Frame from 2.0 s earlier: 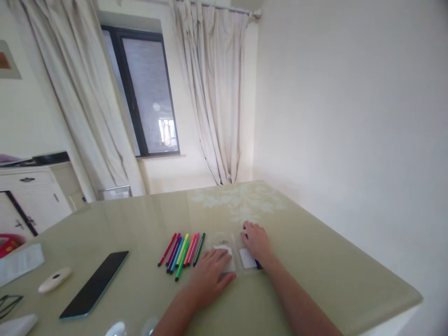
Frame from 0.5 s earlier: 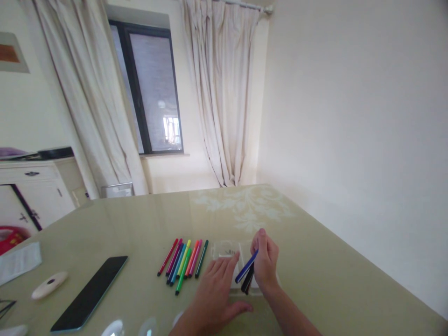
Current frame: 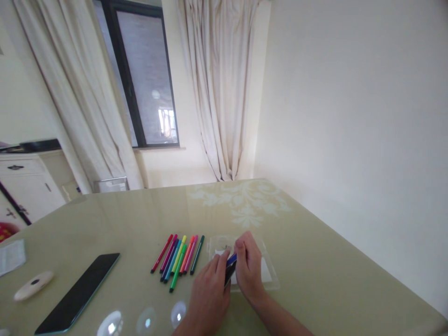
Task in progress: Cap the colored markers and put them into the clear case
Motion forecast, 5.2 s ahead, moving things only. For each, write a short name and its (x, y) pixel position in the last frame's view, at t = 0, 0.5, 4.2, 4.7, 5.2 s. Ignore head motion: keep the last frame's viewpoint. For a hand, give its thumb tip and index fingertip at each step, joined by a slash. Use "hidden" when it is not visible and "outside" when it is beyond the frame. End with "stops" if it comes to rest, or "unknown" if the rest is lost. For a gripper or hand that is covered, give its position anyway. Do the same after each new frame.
bunch of dark markers: (230, 266) (185, 231) (154, 258) stops
dark green marker: (197, 255) (197, 255) (197, 255) (198, 254) (199, 242)
left hand: (222, 277)/(231, 251) (181, 239)/(181, 236) (202, 256)/(201, 239) (200, 253)/(200, 243) (196, 244)/(197, 244)
right hand: (239, 240)/(235, 255) (234, 235)/(227, 229) unknown

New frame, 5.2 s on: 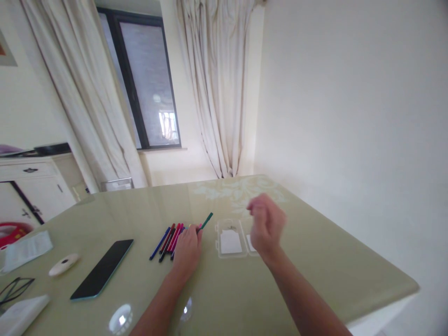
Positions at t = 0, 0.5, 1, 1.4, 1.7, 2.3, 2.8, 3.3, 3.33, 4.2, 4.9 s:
clear plastic case: (242, 239) (242, 239) (242, 239) (242, 239) (242, 239) (242, 239) (244, 239) (241, 242) (241, 242) (265, 228) (267, 227)
dark green marker: (203, 226) (211, 230) (205, 227) (216, 230) (216, 231) (216, 231) (236, 222) (228, 222) (227, 223) (195, 222) (213, 238)
left hand: (201, 231)/(201, 231) (211, 232)/(211, 230) (209, 229)/(213, 236) (212, 236)/(215, 236) (211, 235)/(214, 236) (212, 235)/(213, 234) (221, 245)/(222, 244) (214, 235)/(214, 231) (213, 234)/(213, 228) (196, 220)/(194, 222) (215, 236)/(215, 238)

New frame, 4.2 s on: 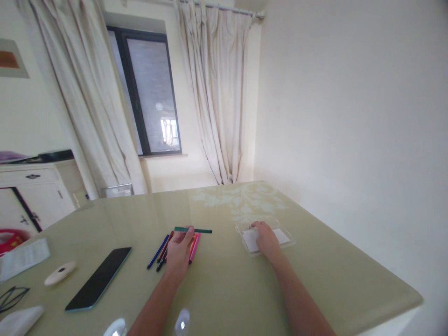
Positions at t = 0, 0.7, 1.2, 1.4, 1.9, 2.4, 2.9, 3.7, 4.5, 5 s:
dark green marker: (193, 230) (211, 247) (213, 256) stops
pink marker: (195, 247) (195, 247) (195, 247) (195, 247) (201, 239) (207, 236) (208, 239) (209, 251) (207, 255) (207, 255)
orange marker: (192, 246) (192, 246) (192, 246) (192, 246) (192, 246) (192, 246) (192, 246) (192, 246) (203, 242) (208, 244)
dark green cap: hidden (233, 224) (220, 234) (222, 230) (223, 232) hidden hidden (225, 231) stops
left hand: (194, 227)/(192, 230) (213, 245)/(214, 247) (216, 256)/(217, 257) (214, 255)/(213, 256) (196, 245)/(194, 249) (200, 239)/(201, 242) (201, 240)/(202, 245) (204, 245)/(204, 250) (198, 244)/(197, 248) (203, 243)/(204, 247)
right hand: (261, 234)/(251, 226) (240, 221)/(235, 226) (221, 232)/(218, 233) (224, 229)/(222, 230) (228, 233)/(223, 235) (215, 232)/(210, 229) (216, 232)/(213, 235) (233, 229)/(232, 233) (213, 238)/(209, 232) (209, 243)/(209, 243)

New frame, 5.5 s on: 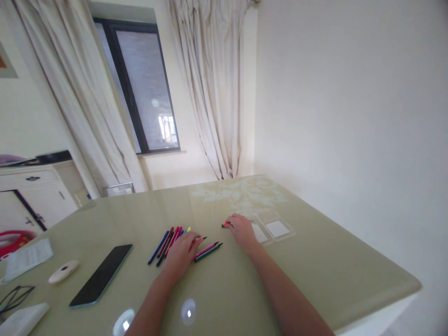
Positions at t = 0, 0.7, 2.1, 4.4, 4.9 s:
orange marker: (199, 241) (201, 254) stops
light green marker: hidden (196, 237) (190, 245) (200, 248) (200, 248)
right hand: (228, 222)/(227, 226) (214, 232)/(212, 225) (223, 226)/(222, 226) (231, 229)/(229, 229) (231, 229)/(229, 230)

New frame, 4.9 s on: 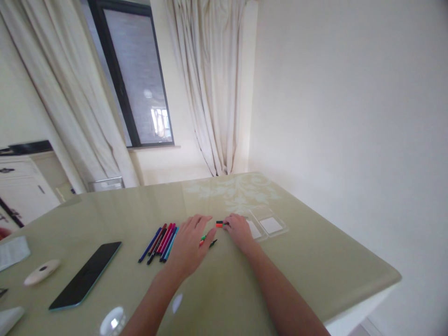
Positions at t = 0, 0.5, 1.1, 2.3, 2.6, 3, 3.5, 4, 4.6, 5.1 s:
yellow marker: (177, 235) (177, 235) (178, 234) (190, 243) (187, 252) stops
light blue marker: (171, 243) (171, 243) (171, 243) (171, 243) (171, 243) (175, 237) (195, 238) (195, 240) (187, 245) (184, 250)
purple marker: (167, 245) (167, 245) (167, 245) (167, 245) (167, 245) (167, 245) (167, 245) (167, 245) (169, 239) (171, 235)
yellow cap: hidden hidden hidden (227, 222) (222, 226) (219, 227) hidden hidden (218, 227) (218, 227)
left hand: (211, 236)/(210, 225) (208, 247)/(203, 241) (179, 238)/(178, 239) (188, 236)/(188, 240) (177, 236)/(178, 238) (173, 240)/(171, 242) (192, 234)/(194, 236) (193, 234)/(192, 239) (188, 239)/(188, 242) (169, 240)/(168, 239)
right hand: (225, 226)/(224, 226) (226, 226)/(224, 225) (227, 224)/(224, 225) (224, 221)/(223, 222) (221, 228)/(220, 228) (221, 226)/(219, 228) (202, 236)/(198, 232) (205, 234)/(203, 233) (224, 224)/(223, 225) (225, 228)/(226, 228)

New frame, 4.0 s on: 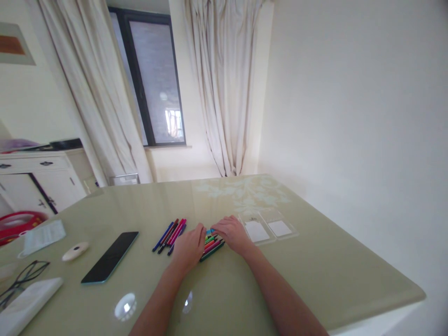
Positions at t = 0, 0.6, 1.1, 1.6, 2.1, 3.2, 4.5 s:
light blue marker: (209, 231) (201, 237) (197, 241) stops
purple marker: (176, 240) (180, 234) (182, 229) (191, 231) (204, 232) (192, 243) (192, 243)
magenta marker: (178, 231) (178, 231) (178, 231) (178, 231) (178, 231) (182, 228) (201, 235)
purple cap: hidden hidden hidden hidden (221, 223) (231, 227) hidden
left hand: (203, 230)/(201, 235) (198, 234)/(198, 238) (180, 234)/(180, 233) (186, 234)/(187, 235) (197, 230)/(200, 233) (179, 234)/(178, 235) (201, 230)/(197, 239)
right hand: (214, 231)/(212, 230) (232, 223)/(232, 225) (233, 227)/(234, 227) (223, 227)/(224, 224) (223, 224)/(220, 223) (230, 231)/(229, 228) (223, 223)/(219, 224)

